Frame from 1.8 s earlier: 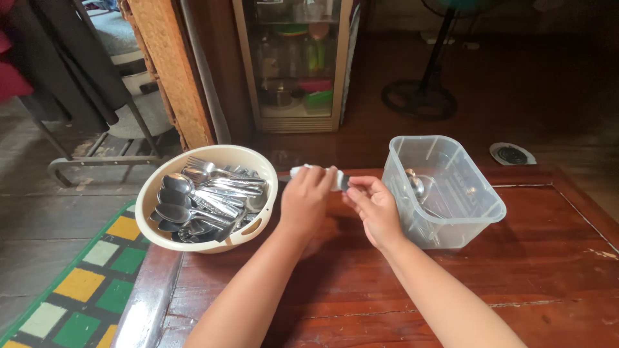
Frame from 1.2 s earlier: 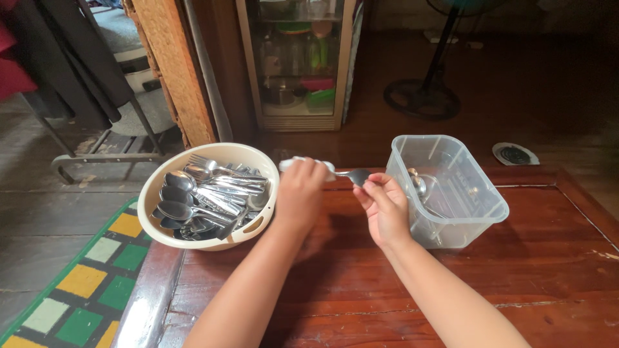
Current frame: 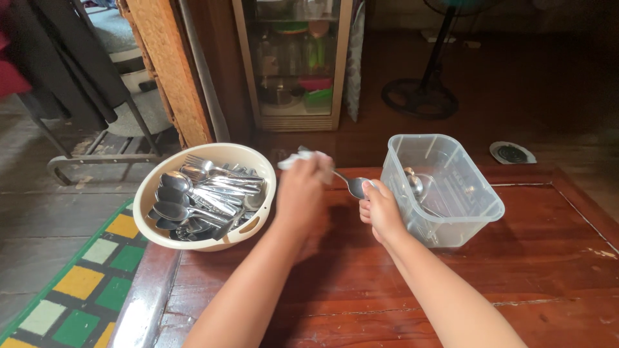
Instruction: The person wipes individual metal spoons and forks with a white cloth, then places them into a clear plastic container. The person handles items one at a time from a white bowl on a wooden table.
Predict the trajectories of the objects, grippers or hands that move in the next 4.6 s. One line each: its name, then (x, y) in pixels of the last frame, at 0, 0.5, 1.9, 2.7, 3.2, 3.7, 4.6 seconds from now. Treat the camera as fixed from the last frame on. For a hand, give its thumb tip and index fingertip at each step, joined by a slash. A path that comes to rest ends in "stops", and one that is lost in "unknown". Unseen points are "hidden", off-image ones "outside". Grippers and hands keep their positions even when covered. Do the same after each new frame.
white cloth: (298, 159) (323, 173) (357, 179) (359, 189) (189, 176) (221, 176) (284, 177)
metal spoon: (336, 174) (330, 180) (416, 135) (427, 193) hidden hidden hidden
metal spoon: hidden hidden hidden hidden hidden (208, 200) (320, 186)
left hand: (320, 175)/(324, 164) (321, 183)/(324, 170) (352, 175)/(350, 166) (350, 192)/(369, 171) (187, 187)/(194, 192) (170, 191)/(182, 198) (275, 195)/(284, 161)
right hand: (364, 184)/(365, 191) (359, 186)/(357, 193) (405, 159)/(406, 146) (432, 207)/(433, 200) (287, 164)/(281, 159) (210, 208)/(209, 201) (328, 205)/(316, 193)

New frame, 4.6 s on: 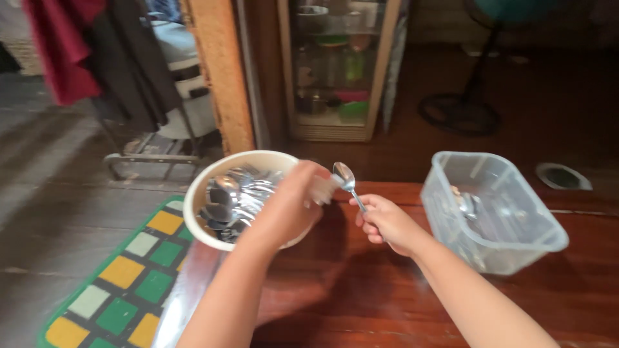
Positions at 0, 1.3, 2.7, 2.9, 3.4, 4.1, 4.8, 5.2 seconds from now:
white cloth: (326, 188) (376, 198) (361, 195) (343, 176) (362, 181) (376, 177) (359, 166) (374, 191)
metal spoon: (357, 198) (382, 208) (380, 204) (379, 207) (387, 201) (385, 200) (386, 198) (380, 190)
left hand: (316, 205)/(328, 172) (371, 212)/(380, 205) (370, 212)/(383, 198) (350, 193)/(364, 174) (373, 202)/(389, 180) (362, 188)/(373, 165) (368, 197)/(374, 179) (392, 198)/(373, 174)
right hand: (365, 218)/(352, 205) (389, 223)/(378, 214) (387, 217)/(375, 209) (387, 218)/(373, 211) (395, 209)/(391, 202) (390, 209)/(391, 208) (393, 208)/(391, 202) (383, 212)/(380, 204)

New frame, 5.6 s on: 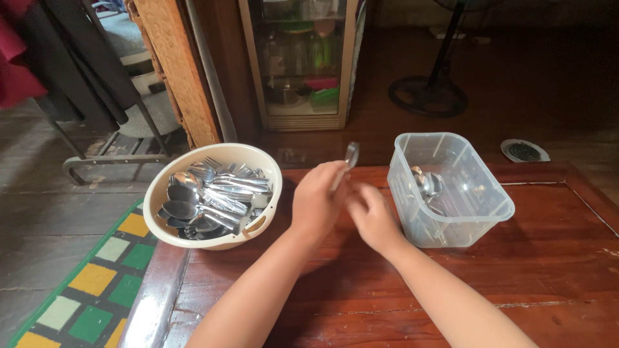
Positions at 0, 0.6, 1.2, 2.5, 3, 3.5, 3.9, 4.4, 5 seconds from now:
white cloth: (339, 180) (302, 159) (309, 169) (332, 173) (336, 176) (352, 215) (358, 192) (410, 167) (252, 146)
metal spoon: (348, 172) (336, 175) (341, 183) (335, 180) (339, 180) (363, 183) (418, 150) (442, 195) hidden
left hand: (349, 178)/(348, 168) (317, 176)/(314, 155) (343, 183)/(347, 165) (353, 194)/(363, 182) (342, 205)/(348, 173) (361, 213)/(359, 218) (355, 189)/(353, 183) (408, 168)/(395, 145) (246, 153)/(249, 140)
right hand: (345, 199)/(345, 185) (371, 184)/(368, 172) (359, 192)/(364, 192) (363, 185)/(359, 200) (361, 186)/(355, 186) (357, 189)/(352, 185) (416, 151)/(414, 149) (445, 205)/(443, 191) (420, 155)/(420, 145)

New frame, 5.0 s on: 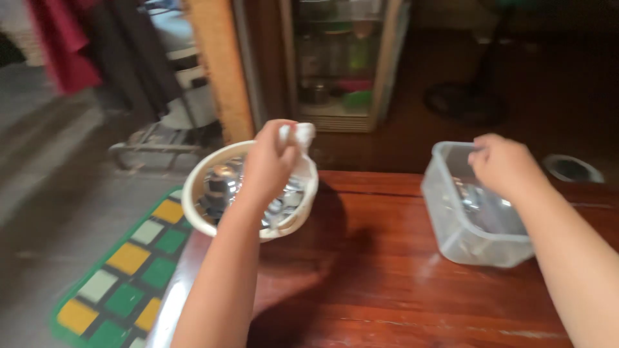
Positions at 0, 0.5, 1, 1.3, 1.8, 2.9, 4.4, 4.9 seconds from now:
white cloth: (300, 137) (237, 200) (232, 150) (366, 156) (364, 172) (345, 153) (351, 159) (346, 156)
metal fork: hidden (268, 172) (310, 150) (372, 185) (388, 194) (386, 185) (380, 177) (377, 173)
left hand: (294, 144)/(297, 131) (234, 180)/(228, 177) (229, 160)/(226, 144) (350, 160)/(363, 141) (375, 190)/(386, 183) (350, 182)/(357, 157) (365, 185)/(373, 161) (361, 180)/(367, 159)
right hand: (471, 160)/(471, 149) (278, 173)/(274, 169) (317, 171)/(315, 164) (381, 200)/(373, 191) (397, 209)/(386, 200) (398, 198)/(397, 194) (417, 188)/(413, 178) (413, 191)/(411, 181)

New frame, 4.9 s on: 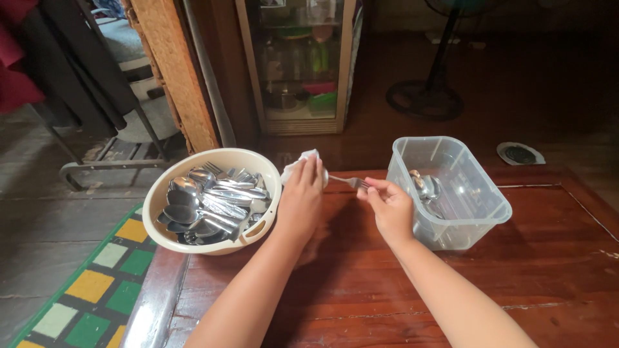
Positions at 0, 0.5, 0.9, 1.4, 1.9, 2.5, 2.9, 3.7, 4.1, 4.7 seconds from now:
white cloth: (303, 164) (331, 180) (303, 168) (306, 165) (319, 166) (320, 181) (320, 176) (318, 166) (337, 185) (336, 183)
metal fork: (336, 178) (327, 183) (336, 181) (337, 181) (339, 179) (341, 181) (351, 182) (347, 196) (340, 195) (382, 175)
left hand: (320, 186)/(323, 166) (335, 190)/(340, 181) (320, 187)/(319, 180) (315, 187)/(318, 166) (332, 189)/(338, 175) (313, 183)/(315, 174) (355, 215)/(360, 212) (324, 197)/(331, 184) (334, 183)/(329, 178) (333, 180)/(324, 174)
right hand: (371, 191)/(368, 182) (354, 194)/(360, 198) (373, 190)/(373, 197) (363, 190)/(371, 196) (360, 185)/(367, 193) (371, 175)/(375, 185) (357, 187)/(351, 183) (352, 203)/(350, 197) (348, 204)/(345, 201) (382, 174)/(382, 165)

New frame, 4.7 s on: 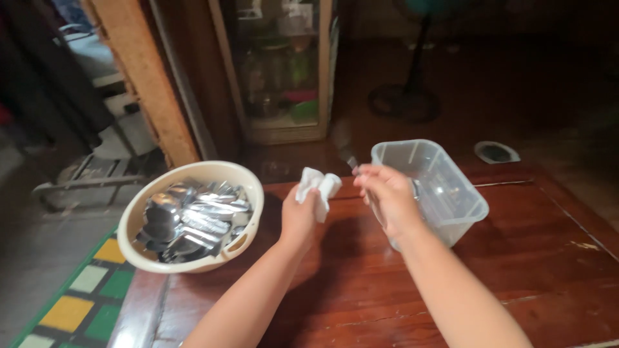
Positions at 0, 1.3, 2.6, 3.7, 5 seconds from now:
white cloth: (318, 188) hidden (281, 178) (308, 166) (300, 170)
metal fork: hidden hidden (312, 195) (334, 197) (331, 194)
left hand: (315, 186)/(306, 180) (208, 185)/(208, 188) (277, 187)/(277, 181) (314, 215)/(322, 183) (307, 194)/(315, 175)
right hand: (361, 177)/(361, 168) (318, 170)/(313, 166) (320, 200)/(316, 196) (342, 203)/(336, 199) (340, 202)/(333, 194)

